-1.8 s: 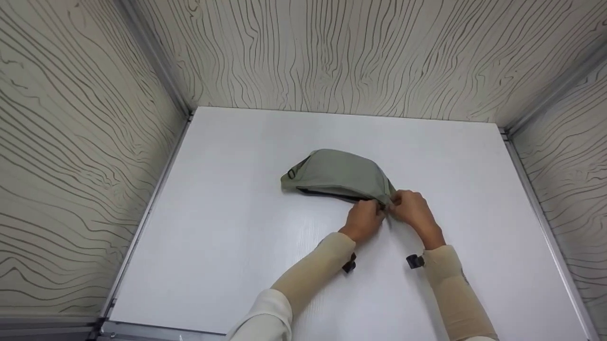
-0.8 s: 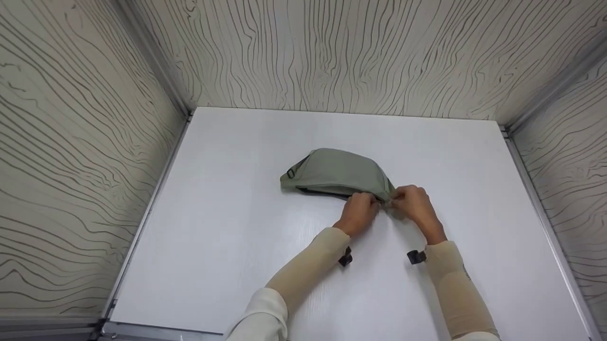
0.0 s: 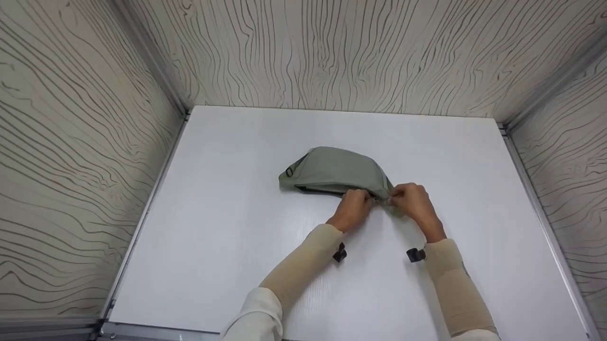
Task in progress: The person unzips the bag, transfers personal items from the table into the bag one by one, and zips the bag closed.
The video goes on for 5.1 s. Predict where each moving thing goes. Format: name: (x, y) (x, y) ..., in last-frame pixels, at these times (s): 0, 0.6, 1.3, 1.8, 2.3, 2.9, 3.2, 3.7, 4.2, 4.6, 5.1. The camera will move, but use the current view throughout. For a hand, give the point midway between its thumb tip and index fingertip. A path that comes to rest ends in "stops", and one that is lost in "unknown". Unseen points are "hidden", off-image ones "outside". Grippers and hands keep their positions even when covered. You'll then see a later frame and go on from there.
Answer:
left hand: (379, 211) (374, 211) (365, 210) (361, 208) (358, 207) (355, 206) (352, 205) (350, 205) (348, 204) stops

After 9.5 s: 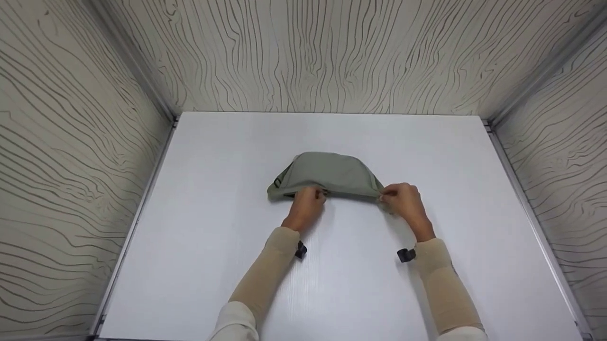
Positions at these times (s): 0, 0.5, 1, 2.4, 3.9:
left hand: (331, 205) (327, 204) (326, 203) (327, 204) (287, 203)

